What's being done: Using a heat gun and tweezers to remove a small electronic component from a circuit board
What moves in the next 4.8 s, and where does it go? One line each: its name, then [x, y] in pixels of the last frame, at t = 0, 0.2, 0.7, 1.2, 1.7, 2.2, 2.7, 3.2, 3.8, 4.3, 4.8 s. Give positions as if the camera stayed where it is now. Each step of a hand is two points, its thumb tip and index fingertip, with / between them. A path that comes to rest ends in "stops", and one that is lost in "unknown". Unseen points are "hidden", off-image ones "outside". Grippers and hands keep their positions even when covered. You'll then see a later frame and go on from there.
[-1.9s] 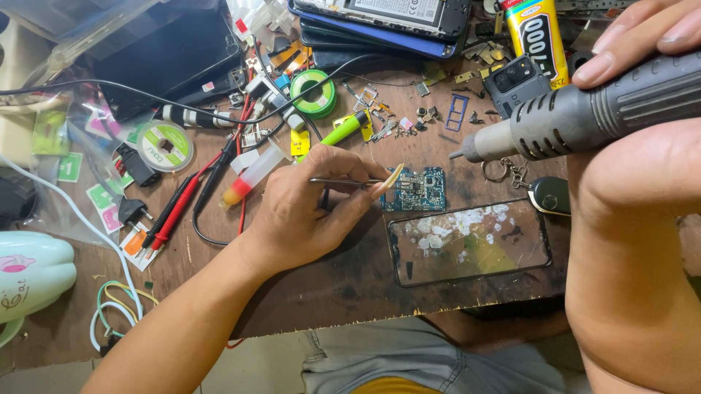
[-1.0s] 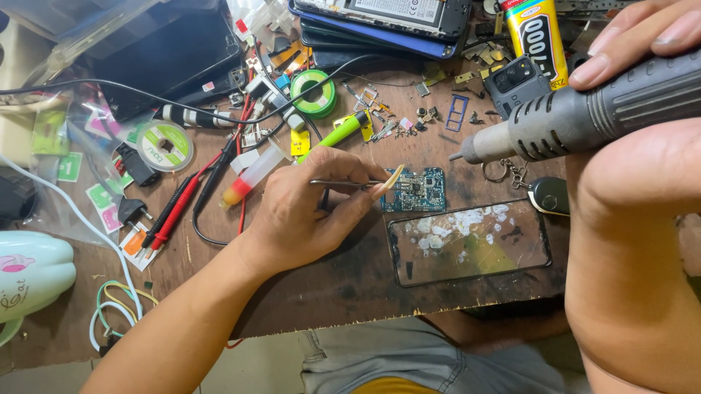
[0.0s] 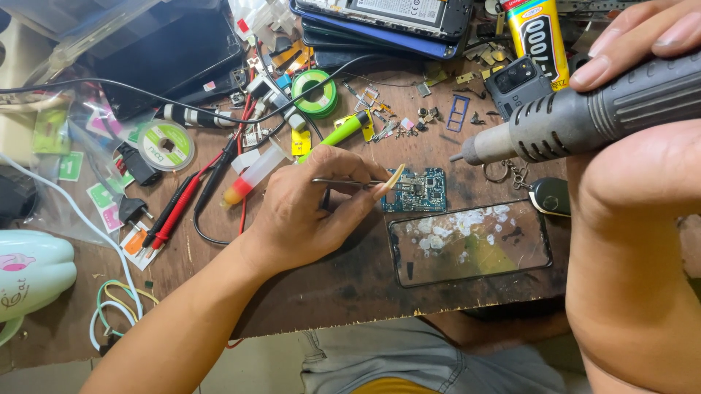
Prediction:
dark gray heat gun: [613, 111] [614, 110] [614, 110] [615, 110] [615, 113] [575, 128] [546, 127] [530, 101] [578, 54] [588, 63] [612, 59]
right hand: outside/[665, 52] outside/[666, 52] outside/[667, 52] outside/[668, 52] [700, 115]/[665, 55] [624, 120]/[535, 123] [583, 102]/[503, 125] [539, 90]/[485, 106] [531, 70]/[496, 100] [521, 93]/[539, 41] [541, 90]/[542, 62]

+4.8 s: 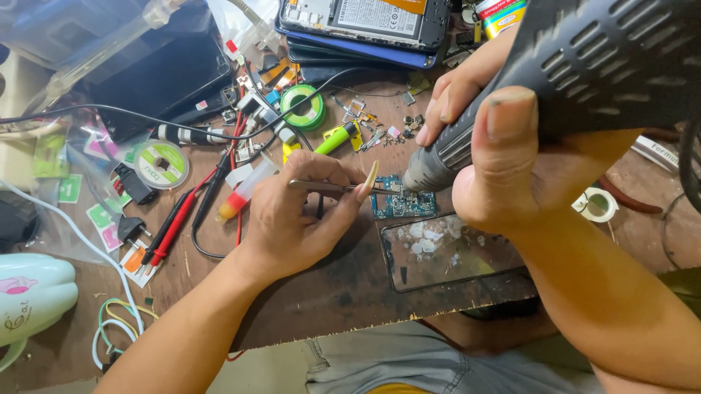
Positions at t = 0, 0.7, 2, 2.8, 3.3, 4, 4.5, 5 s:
right hand: [491, 99]/[497, 72] [493, 106]/[512, 67] [503, 97]/[498, 95] [500, 104]/[544, 42] [508, 104]/[503, 73] [505, 102]/[485, 103] [514, 100]/[494, 95] [513, 97]/[491, 112]

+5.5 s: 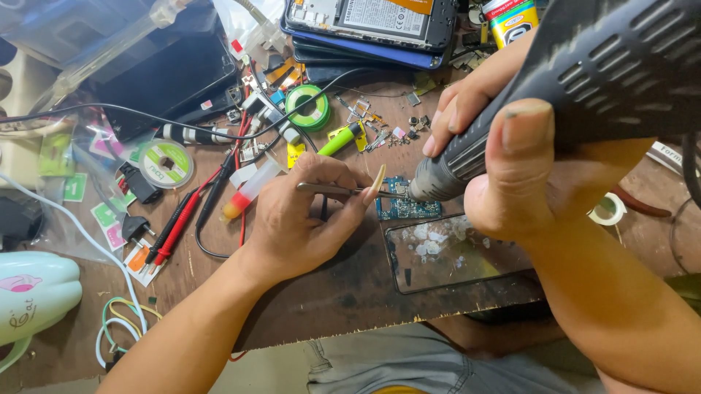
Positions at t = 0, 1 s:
dark gray heat gun: [561, 77] [540, 84]
right hand: [514, 108]/[540, 43] [521, 120]/[471, 111]

